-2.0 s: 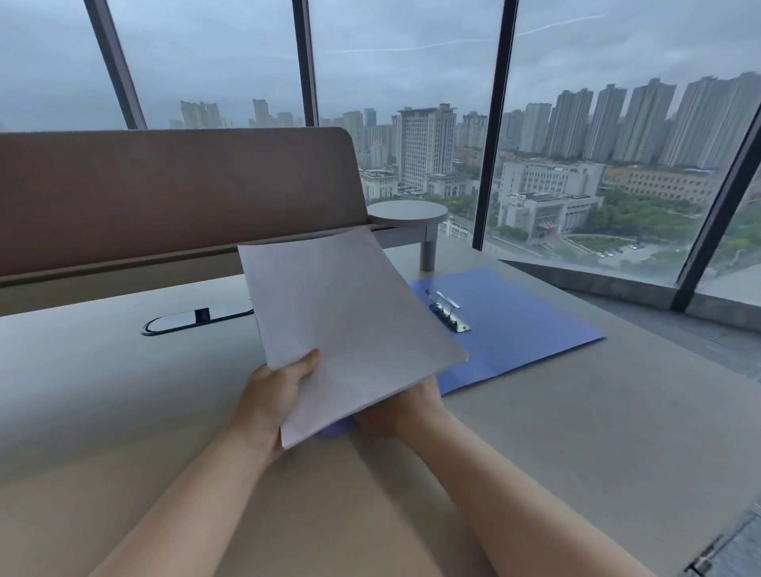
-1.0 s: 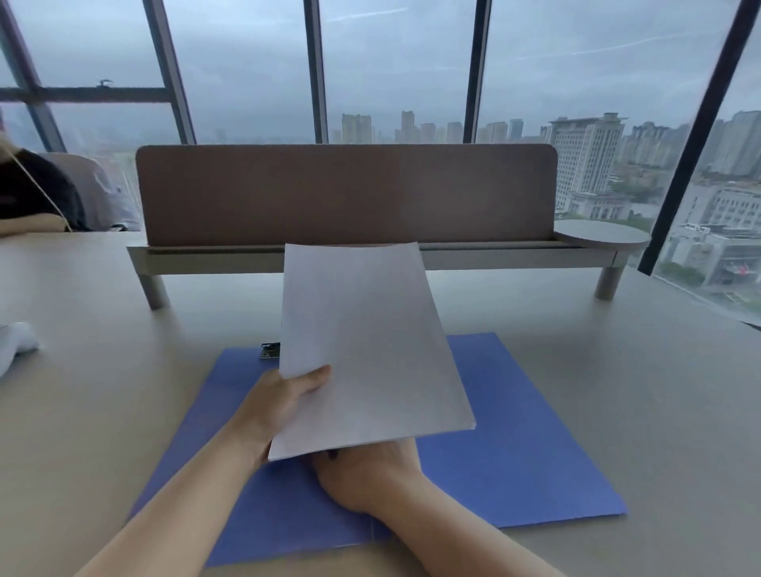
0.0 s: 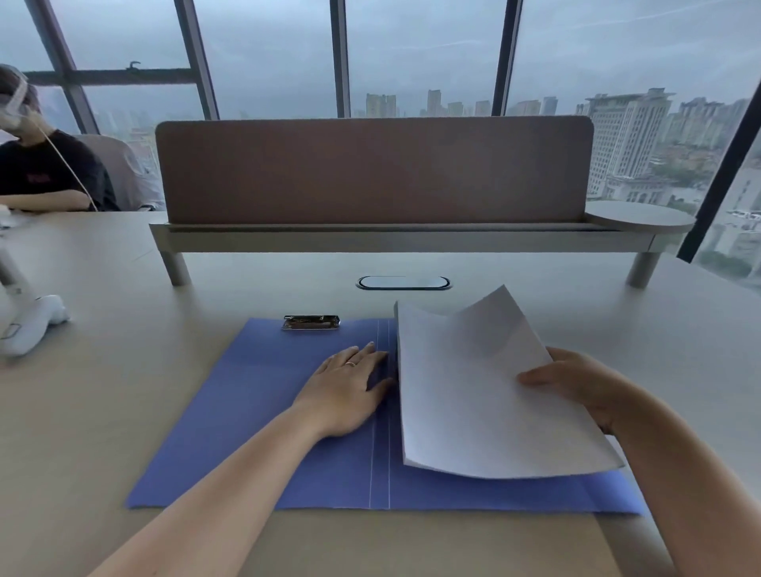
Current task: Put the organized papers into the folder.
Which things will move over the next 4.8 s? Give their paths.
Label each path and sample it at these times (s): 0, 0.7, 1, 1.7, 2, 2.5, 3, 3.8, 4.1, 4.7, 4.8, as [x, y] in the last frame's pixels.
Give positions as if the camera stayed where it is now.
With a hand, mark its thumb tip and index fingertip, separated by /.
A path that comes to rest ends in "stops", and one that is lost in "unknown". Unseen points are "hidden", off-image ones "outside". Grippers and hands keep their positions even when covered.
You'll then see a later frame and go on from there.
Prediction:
stack of white papers: [485, 393] [479, 396] [480, 381] [470, 397] [472, 396] [471, 399] [469, 399] [471, 400] [470, 400] [466, 401] [462, 401]
left hand: [390, 377]/[385, 351] [378, 358]/[362, 341] [367, 349]/[370, 350] [374, 362]/[371, 326] [376, 373]/[373, 323] [382, 391]/[377, 355] [361, 341]/[368, 344] [388, 388]/[384, 340] [387, 382]/[387, 342] [388, 395]/[378, 318] [387, 397]/[381, 323]
right hand: [526, 383]/[509, 367] [520, 381]/[505, 363] [519, 368]/[505, 347] [508, 374]/[500, 367] [513, 375]/[506, 366] [514, 359]/[508, 372] [524, 360]/[512, 379] [526, 362]/[509, 366] [526, 364]/[510, 367] [526, 368]/[508, 370] [523, 366]/[504, 369]

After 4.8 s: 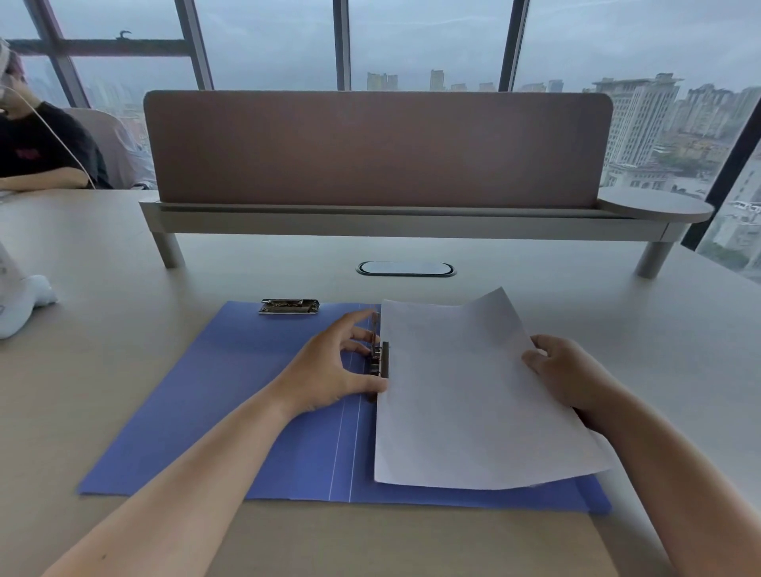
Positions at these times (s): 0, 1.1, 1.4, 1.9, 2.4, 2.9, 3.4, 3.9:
stack of white papers: [466, 393] [484, 383] [504, 372] [498, 363] [486, 381] [474, 391] stops
left hand: [389, 388]/[384, 311] [389, 371]/[370, 303] [388, 367]/[372, 304] [386, 364]/[372, 305] [387, 363]/[374, 307] [389, 379]/[382, 316] [391, 381]/[386, 322] [370, 338]/[380, 337]
right hand: [530, 358]/[510, 361] [534, 372]/[514, 351] [547, 370]/[529, 338] [541, 372]/[521, 340] [534, 379]/[516, 348] [518, 369]/[502, 345] [502, 328]/[497, 349] [513, 347]/[502, 344]

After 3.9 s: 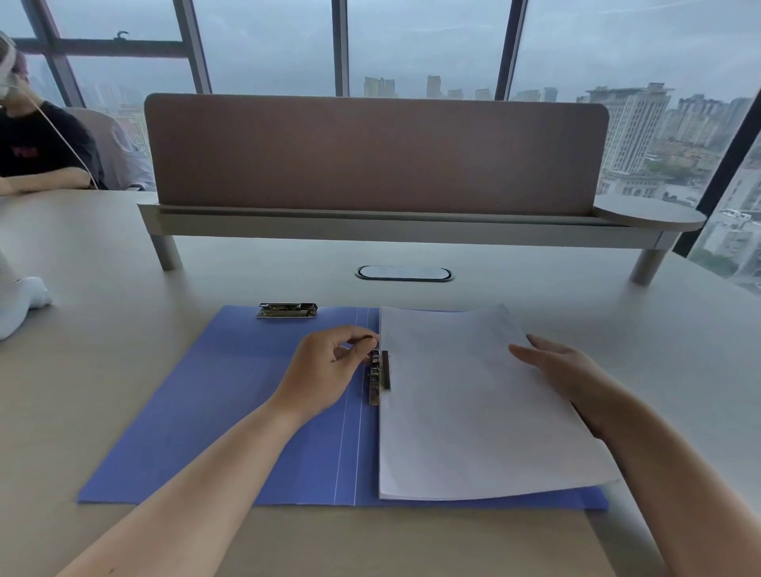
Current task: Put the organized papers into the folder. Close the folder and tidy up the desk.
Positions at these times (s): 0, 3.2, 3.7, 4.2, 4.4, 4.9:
stack of white papers: [471, 401] [466, 403] [531, 477] hidden hidden hidden
blue clip folder: [361, 409] [429, 342] [490, 395] [543, 393] [627, 393] [722, 363]
left hand: [370, 342]/[380, 342] [421, 323]/[415, 283] [420, 395]/[424, 355] [464, 383]/[466, 350] [534, 383]/[529, 350] [602, 352]/[582, 334]
right hand: [511, 353]/[501, 350] [423, 399]/[437, 360] [552, 358]/[545, 364] [465, 368]/[477, 347] [539, 365]/[556, 344] [646, 340]/[655, 328]

